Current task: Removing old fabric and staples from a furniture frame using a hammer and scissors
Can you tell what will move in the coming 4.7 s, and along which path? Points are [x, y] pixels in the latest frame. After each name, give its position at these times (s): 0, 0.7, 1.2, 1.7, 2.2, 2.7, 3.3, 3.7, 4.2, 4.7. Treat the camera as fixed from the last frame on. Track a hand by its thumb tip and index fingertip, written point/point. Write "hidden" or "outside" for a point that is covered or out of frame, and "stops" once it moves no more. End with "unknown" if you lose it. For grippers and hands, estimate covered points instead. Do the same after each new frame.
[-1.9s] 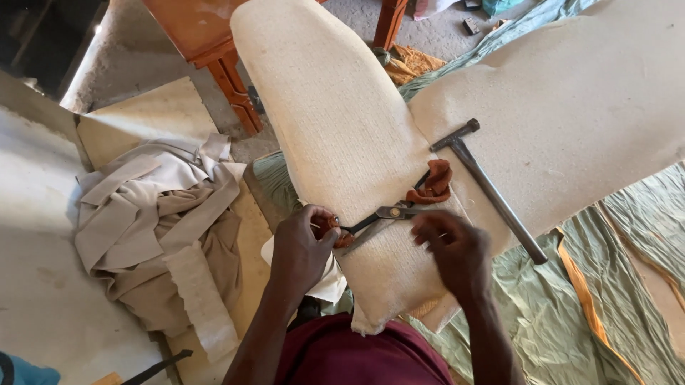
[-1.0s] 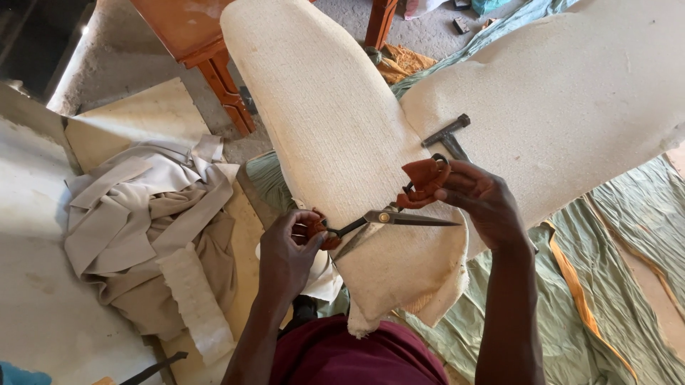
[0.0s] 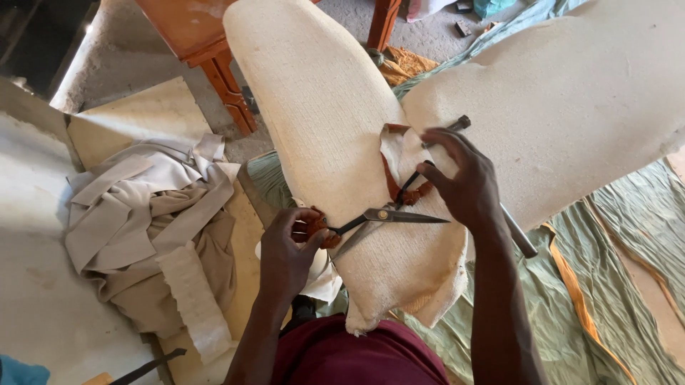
black metal tailor scissors: [382, 215] [373, 226] [358, 235] [329, 253] [327, 259] [334, 242] [337, 241] [347, 243] [347, 241] [348, 253]
rust fabric strip with beige backing: [320, 230] hidden hidden [331, 312] [331, 324] [298, 310] [263, 296] [271, 312] [270, 307] [276, 299]
knotted rust fabric strip: [397, 166] [386, 200] [379, 202] [354, 204] [357, 205] [370, 222] [370, 196] [372, 201] [368, 201] [375, 213]
left hand: [328, 230]/[317, 216] [373, 226]/[363, 216] [363, 225]/[367, 222] [342, 229]/[351, 236] [335, 233]/[361, 260] [332, 223]/[353, 234] [354, 230]/[348, 244] [362, 236]/[354, 247] [363, 236]/[357, 234] [363, 242]/[372, 241]
right hand: [418, 167]/[421, 139] [414, 179]/[413, 168] [380, 221]/[356, 203] [386, 218]/[381, 208] [396, 194]/[385, 186] [410, 224]/[403, 249] [432, 195]/[430, 189] [396, 200]/[396, 204] [370, 232]/[375, 229] [410, 230]/[405, 236]

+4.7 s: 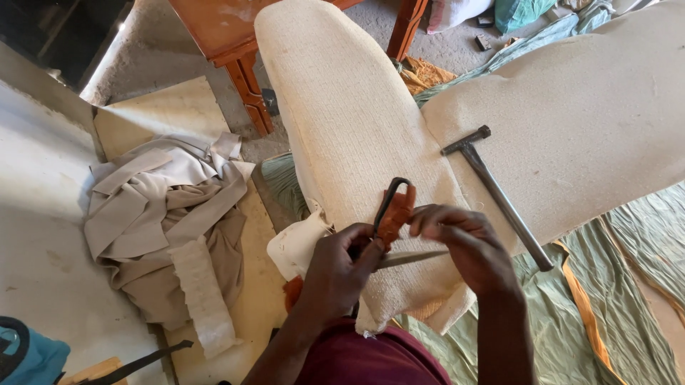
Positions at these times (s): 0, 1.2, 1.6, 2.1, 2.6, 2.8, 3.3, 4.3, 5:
black metal tailor scissors: [366, 252] [364, 247] [361, 252] [375, 251] [380, 266] [409, 215] [390, 174] stops
rust fabric strip with beige backing: [293, 292] hidden [334, 334] [342, 323] [339, 337] [366, 288] [369, 232] [368, 226] [372, 218]
knotted rust fabric strip: [395, 214] [382, 196] [384, 203] [402, 220] [413, 241] [446, 214] [407, 207] [414, 198] [413, 201]
left hand: [382, 241]/[390, 242] [369, 224]/[378, 222] [358, 214]/[395, 229] [392, 237]/[400, 257] [386, 227]/[409, 252] [334, 204]/[392, 233] [361, 215]/[378, 236] [366, 219]/[371, 215] [366, 215]/[374, 213]
right hand: [429, 233]/[424, 239] [396, 237]/[397, 231] [382, 228]/[385, 220] [415, 223]/[402, 242] [436, 195]/[424, 211] [484, 181]/[459, 196] [443, 203]/[454, 194] [380, 223]/[382, 222] [388, 235]/[372, 234]

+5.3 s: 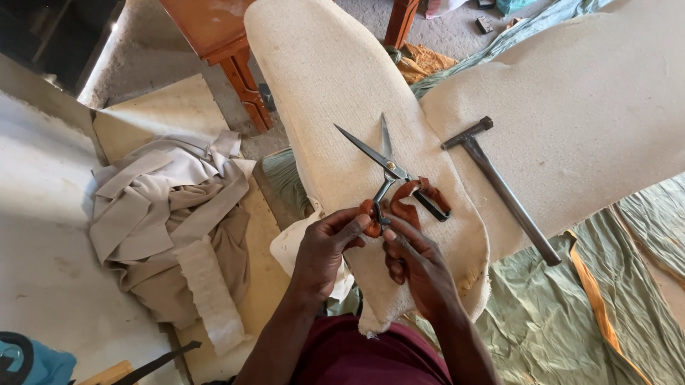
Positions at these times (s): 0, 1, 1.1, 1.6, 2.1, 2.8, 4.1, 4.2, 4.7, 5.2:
black metal tailor scissors: [391, 169] [392, 168] [394, 166] [391, 173] [396, 169] [392, 173] [389, 169] [388, 168] [387, 167] [389, 184]
rust fabric strip with beige backing: [369, 218] [374, 226] [374, 224] [374, 232] [390, 241] [376, 225] [373, 227] [372, 227] [373, 223] [388, 239]
left hand: [367, 219]/[371, 209] [368, 218]/[366, 208] [370, 221]/[366, 208] [376, 241]/[367, 215] [382, 228]/[381, 214] [374, 239]/[382, 232] [369, 209]/[383, 230] [370, 210]/[381, 221] [366, 216]/[371, 207] [391, 248]/[382, 229]
right hand: [390, 235]/[382, 215] [374, 258]/[376, 261] [375, 254]/[377, 257] [378, 254]/[380, 269] [391, 266]/[384, 262] [392, 237]/[384, 246] [387, 245]/[388, 248] [386, 249]/[388, 246] [382, 242]/[380, 240] [375, 276]/[392, 271]

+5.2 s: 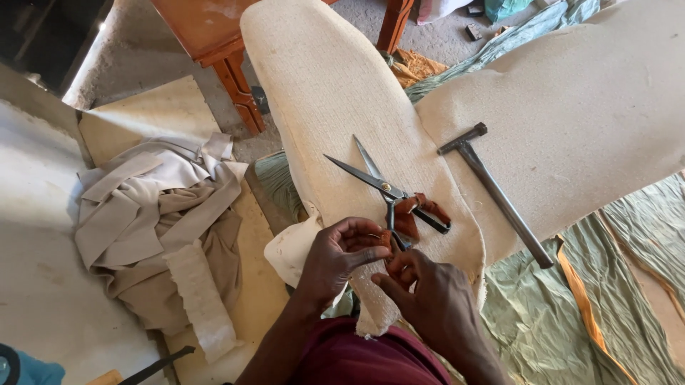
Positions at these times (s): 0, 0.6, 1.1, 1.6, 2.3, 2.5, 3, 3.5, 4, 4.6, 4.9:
rust fabric strip with beige backing: [385, 243] [387, 258] [388, 271] [382, 261] [385, 260] [364, 238] [335, 227] [374, 228] [380, 230] [377, 221] [373, 229]
left hand: [389, 253]/[379, 233] [392, 244]/[385, 230] [387, 253]/[389, 244] [359, 228]/[362, 235] [372, 242]/[373, 239] [350, 235]/[347, 228] [290, 218]/[279, 211] [383, 238]/[379, 221] [383, 233]/[380, 225] [363, 219]/[364, 208] [373, 234]/[383, 220]
right hand: [373, 280]/[389, 275] [382, 291]/[387, 286] [398, 251]/[393, 250] [395, 250]/[389, 249] [400, 245]/[395, 244] [401, 242]/[394, 242] [403, 239]/[395, 241] [399, 242]/[392, 245] [397, 243]/[390, 250] [402, 244]/[395, 246] [401, 244]/[395, 247]

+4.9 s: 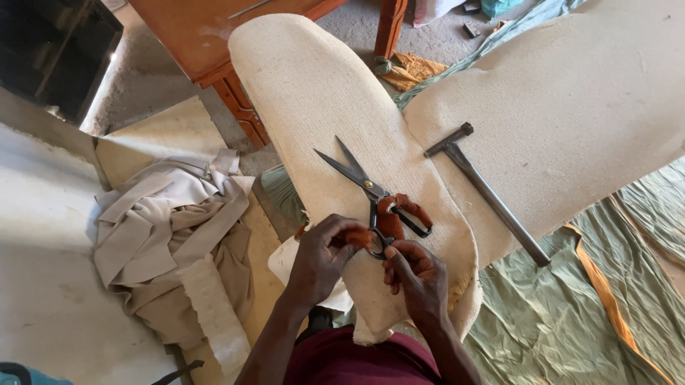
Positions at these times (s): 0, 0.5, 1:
rust fabric strip with beige backing: [358, 237] [278, 215] [298, 116]
left hand: [358, 242]/[367, 227] [247, 211]/[245, 207] [326, 151]/[297, 124]
right hand: [389, 250]/[384, 253] [400, 243]/[395, 243] [393, 245]/[390, 244]

